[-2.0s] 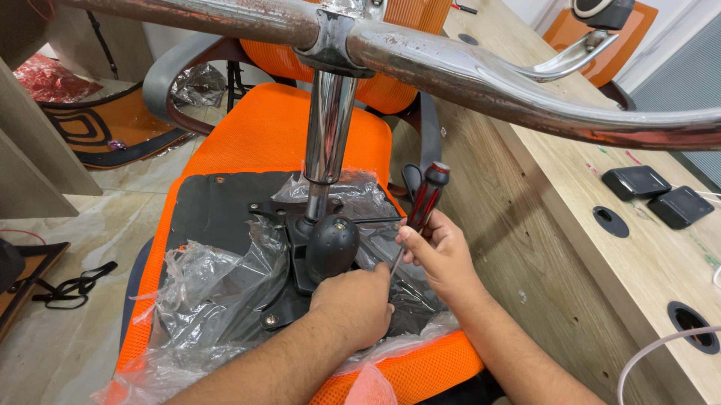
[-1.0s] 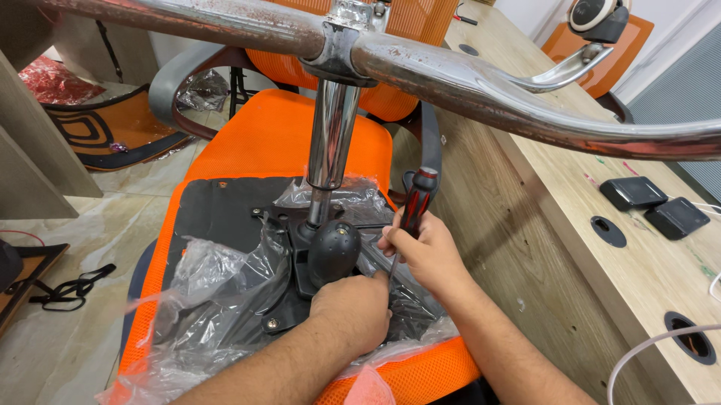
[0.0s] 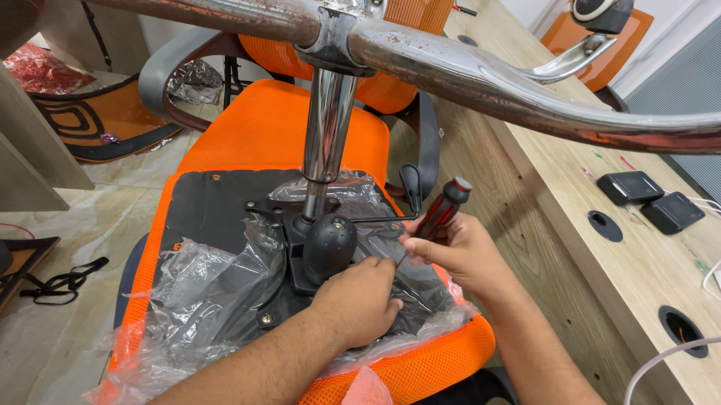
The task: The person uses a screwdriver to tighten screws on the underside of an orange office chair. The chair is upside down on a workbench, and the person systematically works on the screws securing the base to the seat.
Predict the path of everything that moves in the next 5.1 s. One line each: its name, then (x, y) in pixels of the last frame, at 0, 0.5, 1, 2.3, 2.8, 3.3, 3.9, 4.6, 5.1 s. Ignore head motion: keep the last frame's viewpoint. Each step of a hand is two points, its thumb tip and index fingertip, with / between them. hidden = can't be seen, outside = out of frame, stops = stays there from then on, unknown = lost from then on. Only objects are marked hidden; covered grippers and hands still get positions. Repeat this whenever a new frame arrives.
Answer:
red and black screwdriver: (431, 223) (428, 227) (429, 220) (439, 227) (432, 225) (431, 221) (434, 225) (413, 217) (425, 220)
left hand: (398, 308)/(386, 279) (405, 299)/(395, 264) (396, 311)/(392, 275) (370, 287)/(375, 292) (287, 187)/(291, 212) (280, 180)/(334, 206) (348, 242)/(342, 229) stops
right hand: (411, 242)/(409, 227) (412, 256)/(400, 234) (413, 235)/(407, 226) (413, 239)/(417, 231) (416, 243)/(411, 228) (415, 238)/(410, 226) (419, 231)/(409, 224) (404, 235)/(393, 226) (398, 228)/(403, 226)

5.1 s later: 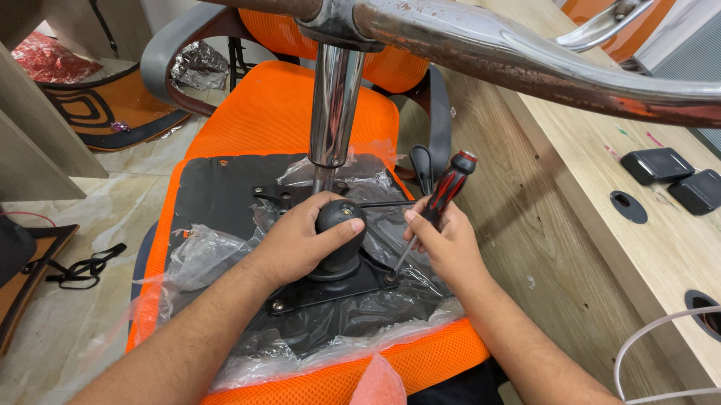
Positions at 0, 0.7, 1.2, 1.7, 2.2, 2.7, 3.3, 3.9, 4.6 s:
right hand: (410, 214)/(414, 211) (426, 210)/(415, 204) (405, 220)/(421, 208) (418, 215)/(411, 206) (423, 219)/(412, 201) (428, 219)/(417, 206) (432, 207)/(419, 206) (420, 210)/(423, 213) (424, 206)/(423, 214)

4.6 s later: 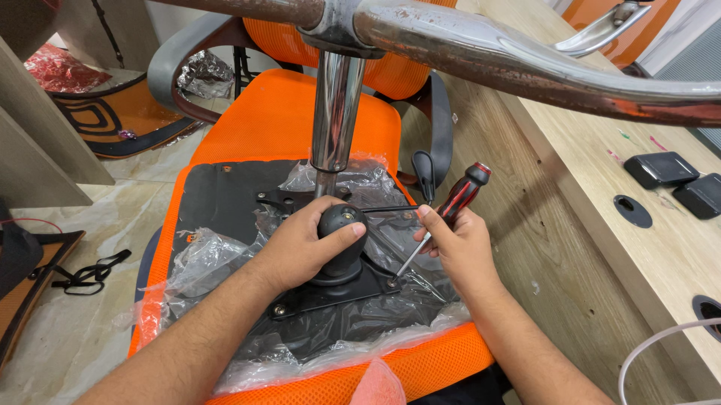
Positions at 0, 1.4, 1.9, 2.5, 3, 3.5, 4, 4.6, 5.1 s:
red and black screwdriver: (446, 213) (436, 215) (439, 217) (437, 215) (449, 214) (447, 218) (426, 214) (439, 221) (442, 222)
right hand: (425, 210)/(424, 218) (408, 226)/(419, 214) (418, 229)/(407, 213) (426, 224)/(411, 212) (433, 209)/(432, 213) (410, 215)/(420, 208) (425, 220)/(420, 195) (457, 199)/(432, 175) (470, 180)/(457, 178)

